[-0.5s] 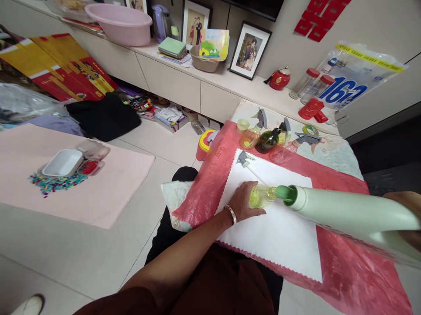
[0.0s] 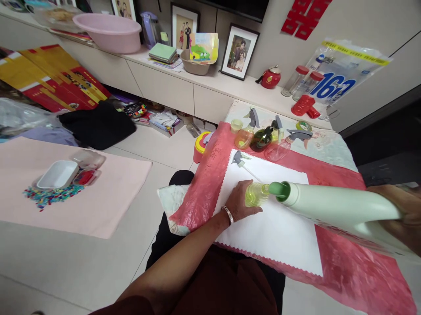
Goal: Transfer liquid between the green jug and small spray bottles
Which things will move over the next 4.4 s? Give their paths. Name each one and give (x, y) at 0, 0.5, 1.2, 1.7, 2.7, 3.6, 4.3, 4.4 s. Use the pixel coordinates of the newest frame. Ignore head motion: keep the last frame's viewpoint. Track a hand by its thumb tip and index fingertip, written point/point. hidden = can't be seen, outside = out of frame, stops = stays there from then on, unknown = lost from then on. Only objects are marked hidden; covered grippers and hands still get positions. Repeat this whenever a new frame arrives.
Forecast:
pale green detergent jug: hidden (360, 203) (340, 182) (309, 176) (335, 179) stops
yellow translucent spray bottle: (255, 194) (250, 189) (250, 191) (250, 192) (251, 192) (237, 179) (263, 198) (266, 199)
grey trigger spray head with tube: (239, 159) (239, 159) (239, 159) (239, 159) (239, 159) (257, 155) outside outside
left hand: (264, 213)/(253, 181) (259, 202)/(248, 182) (259, 204)/(246, 179) (257, 204)/(246, 179) (262, 207)/(245, 180) (246, 193)/(235, 172) (269, 221)/(261, 184) (269, 223)/(263, 185)

